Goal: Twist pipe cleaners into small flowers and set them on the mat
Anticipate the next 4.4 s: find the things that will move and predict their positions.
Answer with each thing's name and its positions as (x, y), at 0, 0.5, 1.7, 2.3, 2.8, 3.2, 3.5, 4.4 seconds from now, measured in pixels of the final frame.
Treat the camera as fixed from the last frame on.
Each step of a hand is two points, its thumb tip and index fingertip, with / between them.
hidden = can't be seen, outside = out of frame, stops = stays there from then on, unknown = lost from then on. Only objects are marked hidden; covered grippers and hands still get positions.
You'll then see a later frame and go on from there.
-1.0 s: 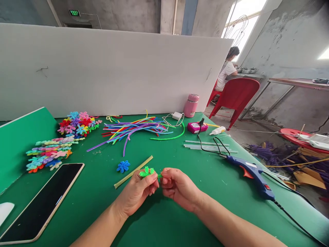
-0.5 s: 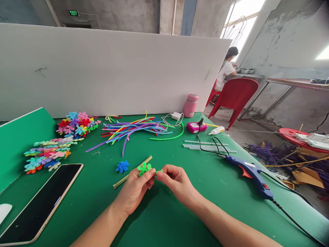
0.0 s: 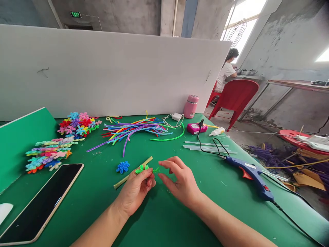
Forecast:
green pipe cleaner flower: (143, 169) (144, 170) (144, 171) (147, 177) (142, 171) (144, 171) (143, 171) (154, 160)
left hand: (155, 169)/(150, 177) (156, 170)/(153, 176) (156, 171)/(153, 177) (158, 175)/(158, 186) (155, 171)/(154, 178) (156, 171)/(153, 178) (156, 173)/(153, 181) (158, 170)/(159, 176)
right hand: (161, 173)/(159, 165) (160, 173)/(160, 179) (160, 176)/(158, 177) (162, 171)/(166, 174) (163, 169)/(161, 170) (162, 176)/(158, 165) (160, 177)/(158, 163) (156, 177)/(157, 162)

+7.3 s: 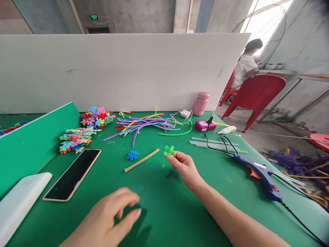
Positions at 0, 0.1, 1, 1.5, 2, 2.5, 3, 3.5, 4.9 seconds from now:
green pipe cleaner flower: (169, 152) (168, 152) (164, 157) (163, 157) (165, 156) (163, 159) (163, 159) (163, 159) (165, 170)
left hand: (139, 204)/(141, 199) (151, 182)/(152, 179) (164, 167)/(158, 176) (162, 165)/(163, 173) (163, 164)/(164, 172) (162, 162)/(161, 168) (162, 164)/(162, 171) (161, 162)/(161, 169) (166, 168)/(163, 175)
right hand: (167, 156)/(172, 164) (166, 157)/(171, 165) (164, 159)/(170, 166) (162, 159)/(167, 166) (163, 158)/(168, 166) (162, 159)/(165, 166) (163, 158)/(168, 168) (164, 156)/(168, 166) (162, 162)/(167, 168)

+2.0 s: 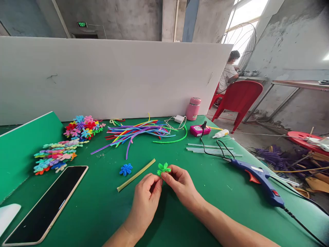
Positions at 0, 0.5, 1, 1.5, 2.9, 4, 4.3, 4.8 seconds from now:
green pipe cleaner flower: (163, 169) (162, 174) (162, 174) (161, 173) (165, 187) (159, 174) (160, 172) (164, 167)
left hand: (162, 179)/(164, 189) (161, 177)/(160, 185) (162, 179)/(161, 187) (160, 178)/(160, 185) (165, 184)/(162, 192) (161, 178)/(158, 191) (163, 180)/(159, 194) (162, 182)/(160, 192)

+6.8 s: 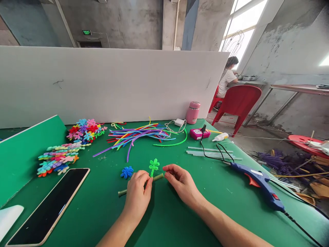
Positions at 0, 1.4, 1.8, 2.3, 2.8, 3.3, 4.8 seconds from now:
green pipe cleaner flower: (154, 165) (143, 164) stops
thin bamboo stick: (142, 185) (146, 213) (152, 211) (117, 201) stops
long green pipe cleaner: (178, 143) (178, 143) (178, 143) (178, 143) (169, 145) (169, 140) (197, 170)
left hand: (150, 176)/(152, 185) (148, 175)/(144, 181) (157, 183)/(157, 193) (161, 189)/(158, 191) (155, 186)/(156, 191) (144, 179)/(146, 183) (145, 172)/(150, 165)
right hand: (165, 173)/(162, 172) (165, 210)/(159, 211) (163, 210)/(160, 210) (168, 170)/(164, 169) (171, 147)/(167, 143) (170, 142)/(169, 143) (199, 155)/(197, 154)

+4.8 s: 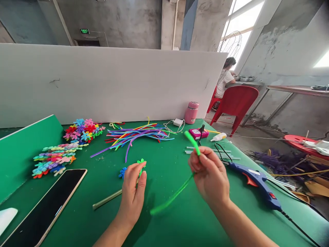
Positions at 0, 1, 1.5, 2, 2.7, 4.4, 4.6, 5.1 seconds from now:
long green pipe cleaner: (196, 170) (181, 171) (178, 160) (170, 144) (158, 141) (176, 152) (171, 147) (165, 143)
left hand: (144, 173)/(148, 165) (152, 174)/(152, 186) (157, 177)/(155, 190) (154, 176)/(154, 186) (159, 178)/(162, 187) (163, 187)/(154, 202) (162, 185)/(157, 200) (160, 181)/(158, 194)
right hand: (198, 155)/(195, 154) (176, 176)/(179, 188) (165, 175)/(167, 178) (159, 178)/(156, 177) (164, 172)/(161, 168) (196, 147)/(193, 152) (244, 127)/(237, 128) (273, 134)/(282, 116)

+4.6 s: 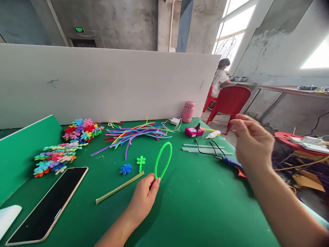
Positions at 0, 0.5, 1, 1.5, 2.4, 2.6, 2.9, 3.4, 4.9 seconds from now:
long green pipe cleaner: (169, 143) (163, 139) (164, 127) (154, 133) (174, 138) (172, 138) (174, 139) (172, 139) (170, 139)
left hand: (161, 178)/(156, 192) (159, 175)/(158, 186) (166, 162)/(165, 170) (160, 170)/(160, 182) (163, 174)/(166, 183) (163, 174)/(164, 186) (167, 177)/(166, 190) (164, 179)/(172, 187) (165, 178)/(165, 190)
right hand: (233, 124)/(228, 125) (260, 130)/(268, 114) (166, 161)/(160, 165) (165, 162)/(159, 166) (166, 168)/(161, 166) (165, 173)/(159, 168) (162, 175)/(158, 174) (163, 174)/(164, 179) (163, 176)/(161, 177)

